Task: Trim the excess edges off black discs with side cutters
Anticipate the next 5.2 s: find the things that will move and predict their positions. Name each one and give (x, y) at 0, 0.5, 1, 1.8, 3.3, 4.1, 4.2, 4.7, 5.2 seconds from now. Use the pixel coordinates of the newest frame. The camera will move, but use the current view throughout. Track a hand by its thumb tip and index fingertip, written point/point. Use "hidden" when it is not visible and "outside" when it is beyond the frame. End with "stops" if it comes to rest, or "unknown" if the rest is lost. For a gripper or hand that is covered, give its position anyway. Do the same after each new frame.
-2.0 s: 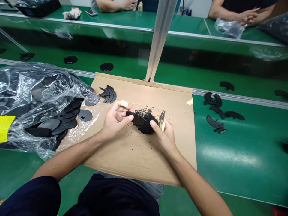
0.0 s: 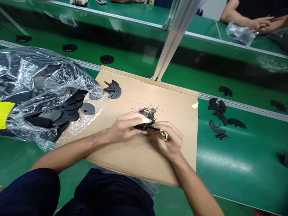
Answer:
side cutters with cream handles: (163, 135) (162, 137) (162, 136) (160, 127) (157, 123) (166, 132) (167, 128) (156, 128) (155, 128)
left hand: (147, 131)/(152, 122) (146, 130)/(150, 125) (147, 132)/(149, 128) (142, 125)/(149, 120) (143, 125)/(151, 120) (140, 121)/(148, 120) (141, 122)/(148, 120) (144, 127)/(148, 125) (144, 128)/(148, 125)
right hand: (154, 129)/(151, 127) (153, 131)/(150, 129) (152, 131)/(150, 131) (157, 124)/(153, 121) (164, 121)/(156, 116) (156, 128)/(153, 126) (159, 123)/(155, 121) (158, 125)/(150, 120) (155, 124)/(151, 121)

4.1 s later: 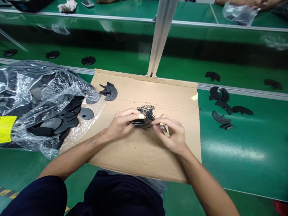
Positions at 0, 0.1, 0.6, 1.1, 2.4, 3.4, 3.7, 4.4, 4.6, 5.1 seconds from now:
side cutters with cream handles: (164, 128) (165, 124) (155, 125) (154, 125) (158, 125) (161, 119) (159, 116) (159, 118) (164, 117) (167, 117)
black disc: (140, 122) (140, 122) (142, 127) (143, 127) (141, 123) (120, 64) (117, 64) (107, 63) stops
curved black plastic piece: (144, 126) (143, 125) (145, 130) (145, 131) (143, 125) (122, 66) (118, 66) (107, 65) stops
curved black plastic piece: (213, 76) (213, 76) (213, 76) (213, 76) (213, 76) (213, 76) (213, 76) (225, 82) (220, 79) (168, 133)
left hand: (137, 119)/(145, 117) (138, 120)/(145, 118) (142, 125)/(146, 123) (142, 126)/(145, 123) (142, 123)/(147, 119) (122, 59)/(126, 60) (135, 72)/(132, 72) (204, 79)/(203, 82) (191, 73)/(190, 75) (132, 114)/(134, 111)
right hand: (154, 125)/(151, 123) (157, 120)/(153, 118) (157, 121)/(149, 118) (154, 121)/(149, 118) (151, 123)/(150, 121) (161, 120)/(160, 111) (162, 119)/(160, 113) (167, 121)/(161, 115) (171, 118)/(167, 109) (161, 113)/(159, 112)

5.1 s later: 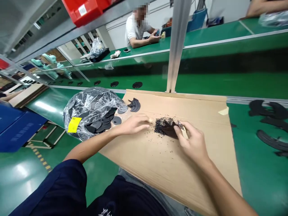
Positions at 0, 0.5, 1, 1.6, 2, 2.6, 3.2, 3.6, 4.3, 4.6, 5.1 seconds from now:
side cutters with cream handles: (183, 130) (191, 124) (189, 126) (180, 132) (177, 133) (178, 133) (179, 140) (174, 141) (176, 141) (179, 140) (173, 146)
black disc: (117, 121) (121, 119) (134, 116) (159, 135) (157, 134) (157, 134) (157, 132) (157, 134) (154, 135) (155, 134) (154, 140)
curved black plastic piece: (170, 130) (174, 129) (172, 132) (165, 143) (162, 142) (162, 142) (164, 135) (163, 137) (161, 138) (161, 136) (157, 144)
left hand: (150, 125)/(152, 123) (119, 120)/(120, 123) (133, 114)/(132, 112) (161, 127)/(157, 127) (159, 127)/(153, 128) (159, 128)/(153, 128) (160, 132)/(162, 128) (159, 136)/(161, 130) (160, 137)/(160, 130) (159, 136)/(163, 129) (158, 136)/(160, 137)
right hand: (176, 125)/(174, 125) (178, 121)/(180, 122) (176, 123)/(178, 125) (166, 129)/(169, 132) (162, 131)/(166, 134) (162, 132)/(166, 133) (164, 134)/(165, 134) (164, 137)/(161, 134) (163, 137)/(161, 135) (164, 137)/(163, 131) (163, 141)/(160, 139)

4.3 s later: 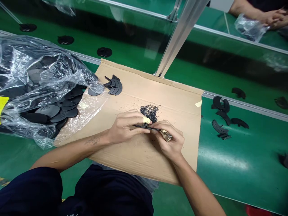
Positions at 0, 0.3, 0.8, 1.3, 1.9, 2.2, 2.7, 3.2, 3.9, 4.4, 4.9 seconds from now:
side cutters with cream handles: (166, 135) (171, 134) (164, 140) (159, 142) (155, 144) (161, 143) (156, 145) (157, 144) (157, 142) (156, 143) (167, 141)
black disc: (143, 127) (144, 126) (142, 133) (140, 136) (135, 139) (138, 137) (137, 139) (139, 136) (138, 137) (141, 136) (145, 137)
curved black plastic piece: (149, 129) (149, 127) (145, 136) (142, 139) (137, 142) (143, 139) (141, 141) (141, 139) (140, 140) (143, 138) (148, 138)
left hand: (151, 132)/(151, 123) (150, 129)/(155, 122) (149, 130)/(149, 129) (147, 131)/(148, 132) (145, 133)/(145, 135) (150, 134)/(148, 134) (150, 136)/(145, 137) (150, 132)/(147, 133) (148, 131)/(146, 132) (148, 131)/(147, 132) (148, 134)/(152, 133)
right hand: (152, 129)/(151, 127) (154, 128)/(155, 124) (153, 133)/(150, 132) (152, 134)/(147, 133) (149, 135)/(144, 134) (152, 138)/(150, 136) (152, 137)/(149, 139) (152, 134)/(148, 134) (153, 133)/(147, 132) (152, 133)/(148, 133) (152, 134)/(152, 129)

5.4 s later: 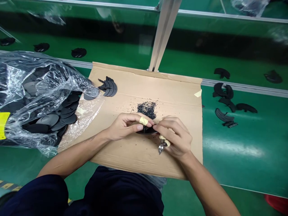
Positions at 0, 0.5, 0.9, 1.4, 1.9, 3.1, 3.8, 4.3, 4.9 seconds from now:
side cutters with cream handles: (163, 144) (159, 149) (164, 130) (163, 123) (161, 137) (174, 118) (178, 119) outside (263, 90)
black disc: (146, 129) (147, 129) (145, 123) (144, 124) (143, 123) (118, 98) (124, 109) (127, 110) (130, 110)
curved black plastic piece: (148, 132) (148, 133) (148, 128) (147, 132) (150, 129) (152, 126) (143, 123) (264, 138) outside
left hand: (145, 127)/(152, 126) (144, 128)/(152, 125) (142, 118)/(147, 115) (145, 120)/(145, 117) (143, 126)/(149, 118) (117, 91)/(118, 93) (126, 105)/(125, 102) unknown
right hand: (155, 130)/(150, 128) (156, 129)/(152, 132) (147, 130)/(152, 119) (147, 124)/(152, 126) (152, 128)/(149, 128) (155, 120)/(165, 124) (165, 124)/(167, 124) outside (268, 96)/(261, 91)

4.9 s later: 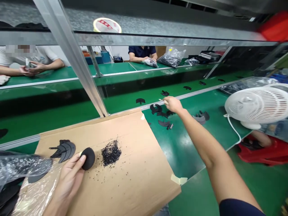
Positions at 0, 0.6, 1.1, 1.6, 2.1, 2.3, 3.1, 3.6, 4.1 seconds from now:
side cutters with cream handles: (164, 101) (146, 93) (113, 149) (118, 144) (111, 152) (111, 153) (115, 159) (115, 163) (116, 162)
black disc: (87, 158) (90, 159) (88, 168) (77, 152) (96, 164) (97, 163) (94, 164) (95, 167) (94, 168)
curved black plastic piece: (140, 101) (138, 97) (97, 162) (103, 156) (100, 169) (101, 169) (99, 163) (99, 166) (98, 167)
left hand: (86, 155)/(87, 152) (88, 155)/(92, 155) (92, 163)/(95, 160) (74, 149)/(70, 144) (95, 156)/(97, 149) (96, 157)/(98, 148) (99, 164)/(100, 151) (98, 166)/(100, 158) (99, 168)/(103, 156)
right hand: (167, 103)/(164, 102) (136, 95)/(135, 97) (98, 153)/(102, 152) (105, 149)/(114, 149) (98, 162)/(108, 160) (98, 162)/(108, 160) (104, 161)/(103, 161) (109, 162)/(101, 164) (105, 163)/(102, 164)

